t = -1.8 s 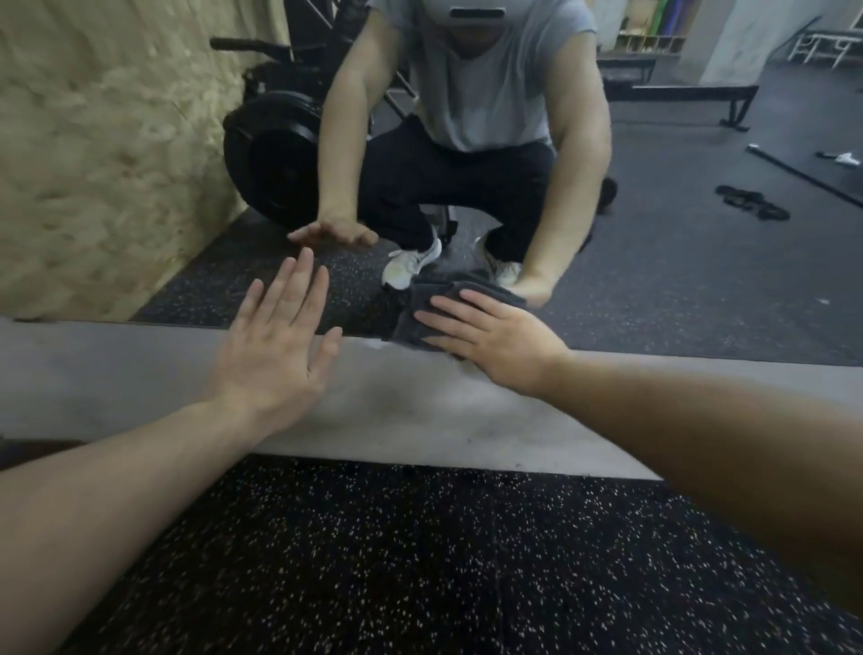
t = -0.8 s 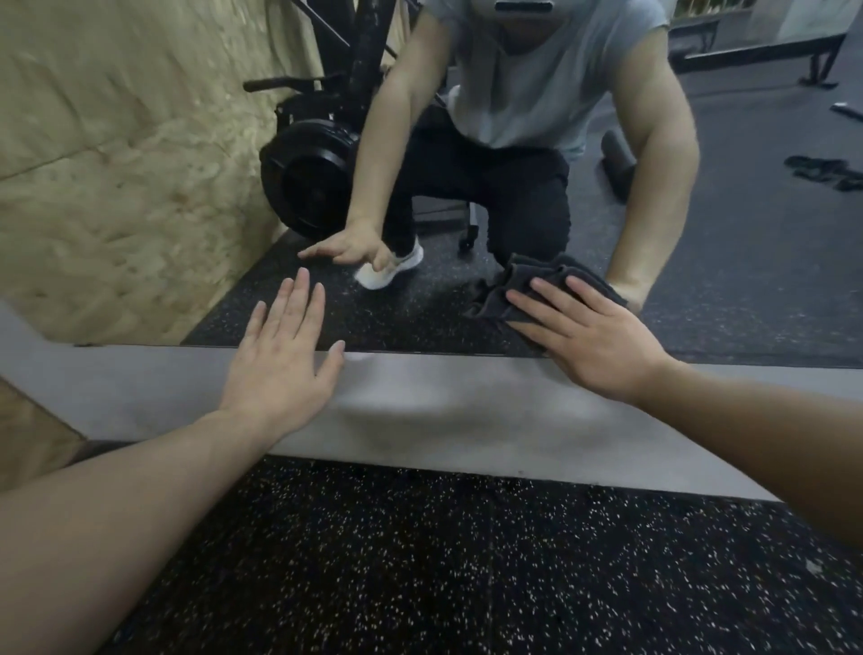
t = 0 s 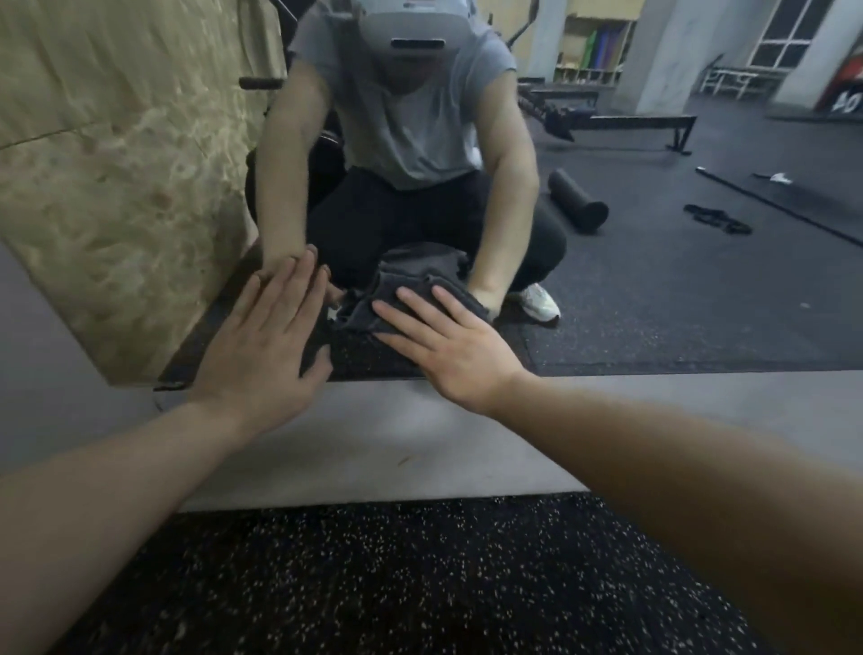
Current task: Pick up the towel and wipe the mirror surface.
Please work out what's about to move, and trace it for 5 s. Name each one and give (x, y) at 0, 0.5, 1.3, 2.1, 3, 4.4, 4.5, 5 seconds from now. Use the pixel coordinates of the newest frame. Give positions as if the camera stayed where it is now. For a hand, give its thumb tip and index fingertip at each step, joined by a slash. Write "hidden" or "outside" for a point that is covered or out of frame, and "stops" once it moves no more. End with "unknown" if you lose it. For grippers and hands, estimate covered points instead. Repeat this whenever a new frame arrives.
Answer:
dark gray towel: (407, 300) (479, 296) (487, 312) (399, 334) (475, 350) (326, 203) (332, 207) (647, 94)
left hand: (323, 342)/(311, 266) (316, 346)/(315, 269) (312, 359)/(324, 285) (294, 381)/(313, 312) (337, 386)/(356, 319) (258, 256)/(234, 161) (259, 242)/(234, 141) (324, 133)/(302, 12)
right hand: (427, 351)/(384, 316) (483, 327)/(453, 291) (477, 349)/(468, 309) (408, 372)/(376, 337) (451, 380)/(474, 339) (318, 270)/(292, 211) (344, 269)/(312, 217) (594, 138)/(657, 70)

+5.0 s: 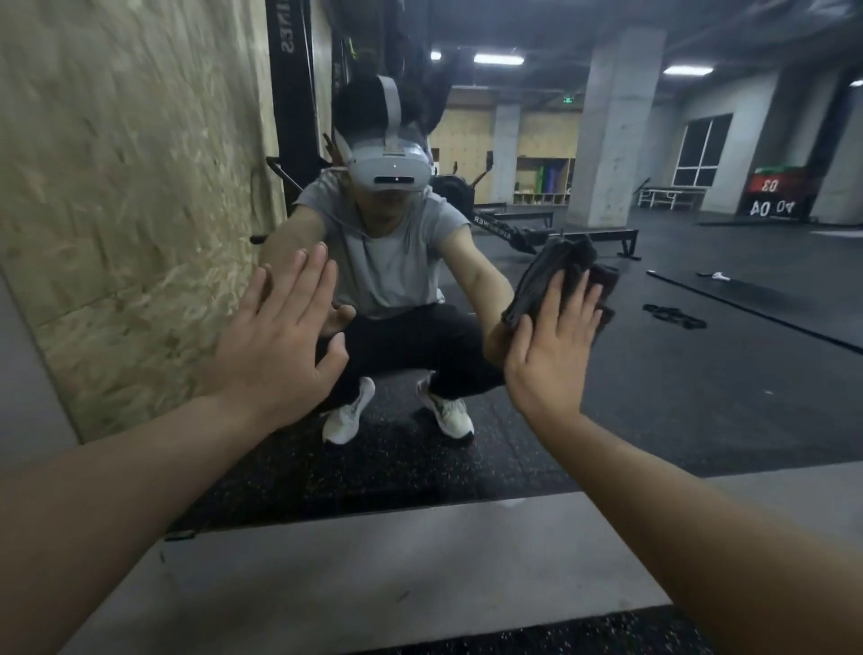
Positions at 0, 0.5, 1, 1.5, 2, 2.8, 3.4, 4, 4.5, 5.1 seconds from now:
dark gray towel: (561, 286) (385, 309) (574, 249) (374, 285) (663, 218) (403, 247) (607, 167) (394, 167) (637, 143) (366, 147)
left hand: (335, 332)/(321, 260) (339, 332)/(320, 263) (335, 313)/(316, 241) (346, 289)/(324, 223) (353, 237)/(328, 162) (362, 206)/(351, 144) (367, 205)/(350, 142) (330, 147)/(312, 89) (328, 149)/(313, 78) (314, 123)/(314, 73)
right hand: (530, 315)/(565, 271) (386, 357)/(366, 318) (533, 275)/(575, 230) (368, 345)/(345, 299) (625, 234)/(675, 193) (395, 299)/(376, 261) (572, 199)/(614, 146) (378, 225)/(357, 160) (597, 164)/(649, 117) (330, 225)/(322, 160)

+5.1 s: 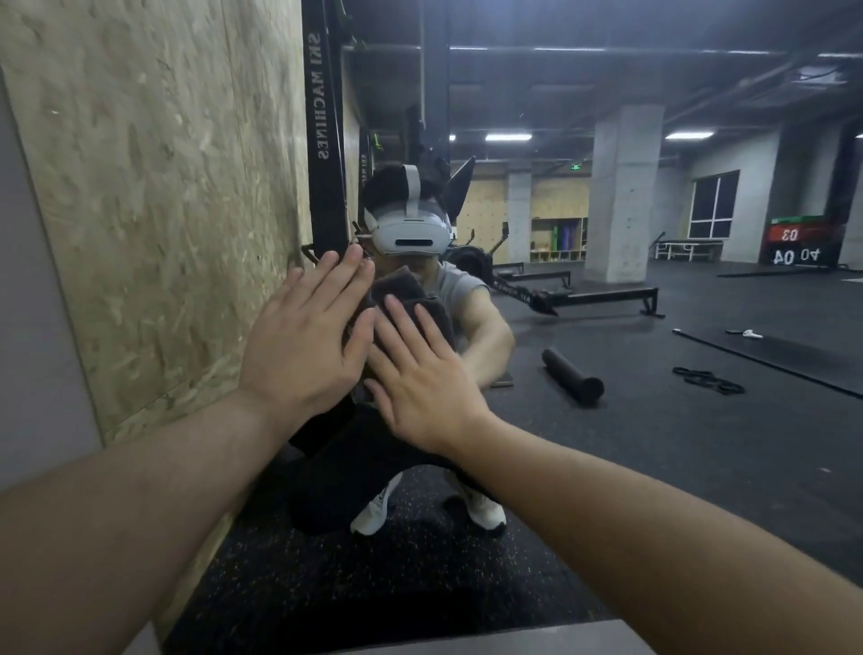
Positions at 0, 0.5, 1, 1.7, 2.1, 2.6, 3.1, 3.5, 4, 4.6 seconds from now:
dark gray towel: (405, 308) (622, 276) (442, 249) (656, 254) (505, 181) (525, 189) (597, 133) (391, 195) (656, 122) (393, 133)
left hand: (365, 309)/(364, 262) (386, 260)/(367, 212) (377, 262)/(367, 220) (371, 244)/(363, 194) (362, 222)/(358, 185) (372, 221)/(354, 188) (361, 162)/(344, 100) (359, 150)/(346, 106) (355, 113)/(348, 87) (350, 67)/(343, 29)
right hand: (373, 376)/(367, 320) (591, 309)/(619, 250) (410, 305)/(406, 238) (610, 285)/(648, 229) (457, 229)/(486, 153) (503, 242)/(502, 177) (551, 155)/(597, 95) (365, 273)/(349, 222) (621, 151)/(649, 92) (373, 199)/(357, 159)

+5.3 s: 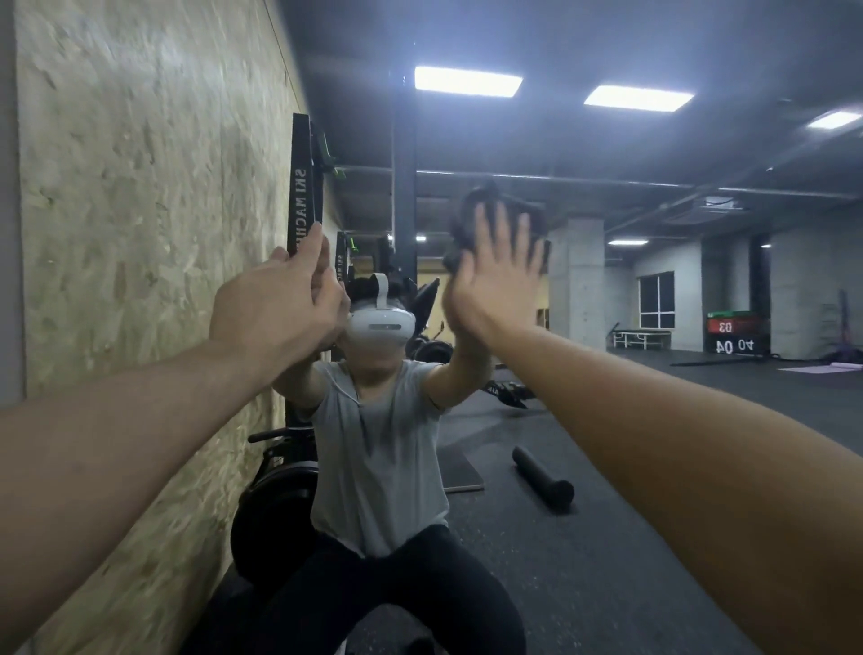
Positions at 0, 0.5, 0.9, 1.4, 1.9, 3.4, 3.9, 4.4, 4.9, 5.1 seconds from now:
dark gray towel: (496, 236) (388, 271) (554, 242) (380, 229) (451, 216) (593, 113) (330, 131) (485, 147) (486, 41) (380, 68)
left hand: (333, 274)/(316, 224) (331, 275)/(326, 244) (335, 282)/(327, 258) (328, 276)/(327, 260) (307, 226)/(307, 183) (327, 53)/(337, 26) (299, 44)/(313, 12) (340, 55)/(347, 24) outside outside
right hand: (468, 252)/(487, 202) (375, 318)/(361, 277) (526, 259)/(552, 208) (355, 269)/(344, 209) (438, 247)/(446, 193) (568, 125)/(604, 106) (304, 167)/(293, 119) (490, 179)/(466, 134) (454, 71)/(463, 23) (357, 105)/(354, 46)

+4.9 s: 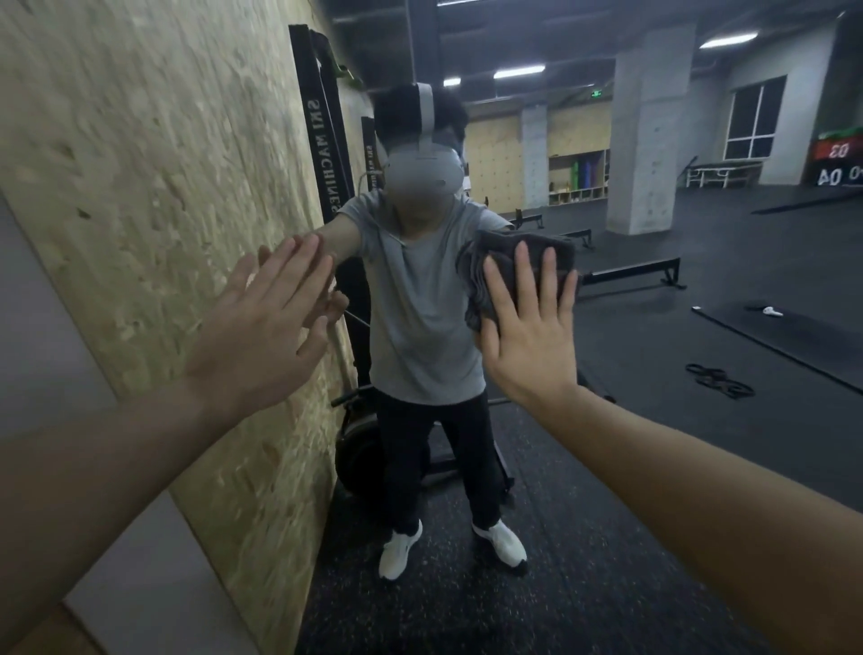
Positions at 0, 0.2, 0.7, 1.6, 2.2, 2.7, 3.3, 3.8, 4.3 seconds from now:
dark gray towel: (522, 277) (412, 326) (431, 317) (393, 273) (550, 245) (430, 248) (500, 217) (510, 119) (394, 222)
left hand: (320, 312)/(318, 251) (322, 309)/(334, 247) (330, 306)/(342, 257) (350, 208)/(355, 164) (352, 214)/(355, 169) (354, 212)/(358, 171) (353, 213)/(357, 173) (349, 214)/(355, 177) (290, 101)/(289, 40)
right hand: (488, 313)/(496, 256) (396, 371)/(384, 315) (429, 356)/(408, 308) (363, 324)/(357, 256) (525, 283)/(536, 215) (389, 286)/(407, 213) (486, 267)/(474, 202) (459, 167)/(489, 79) (401, 269)/(362, 219)

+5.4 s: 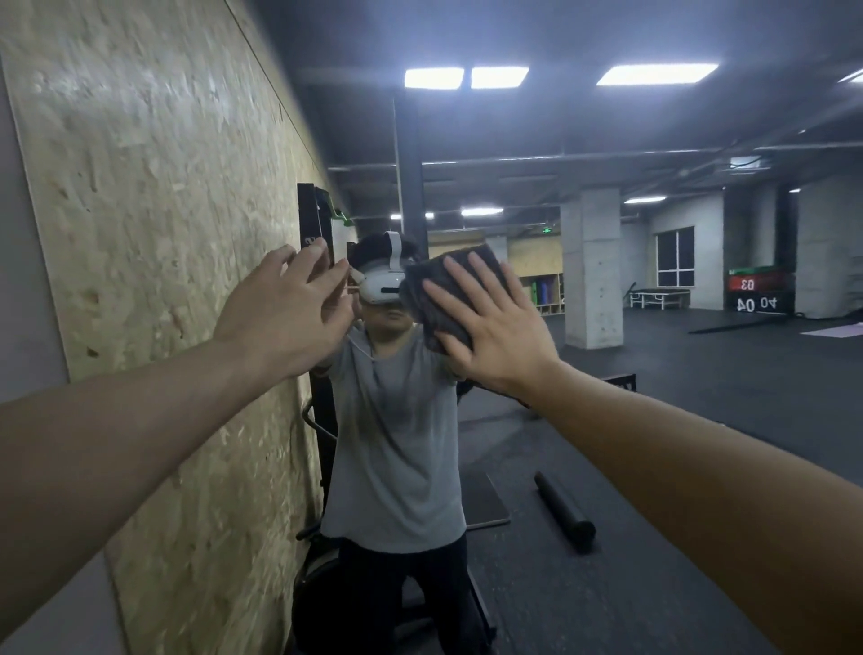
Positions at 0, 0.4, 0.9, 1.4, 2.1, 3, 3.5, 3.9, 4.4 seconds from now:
dark gray towel: (458, 293) (554, 214) (383, 252) (470, 166) (386, 261) (380, 161) (512, 124) (365, 160) (503, 111)
left hand: (346, 290)/(344, 257) (340, 242)/(334, 215) (332, 229)/(339, 204) (328, 228)/(336, 205) (304, 201)/(312, 193) (306, 207)/(295, 218) (326, 200)/(318, 170) (321, 204)/(311, 187) (276, 174)/(286, 153)
right hand: (443, 334)/(432, 281) (518, 220)/(553, 178) (363, 293)/(347, 248) (436, 182)/(451, 130) (386, 296)/(368, 249) (366, 191)/(351, 146) (475, 134)/(497, 82) (356, 186)/(342, 135) (476, 120)/(497, 71)

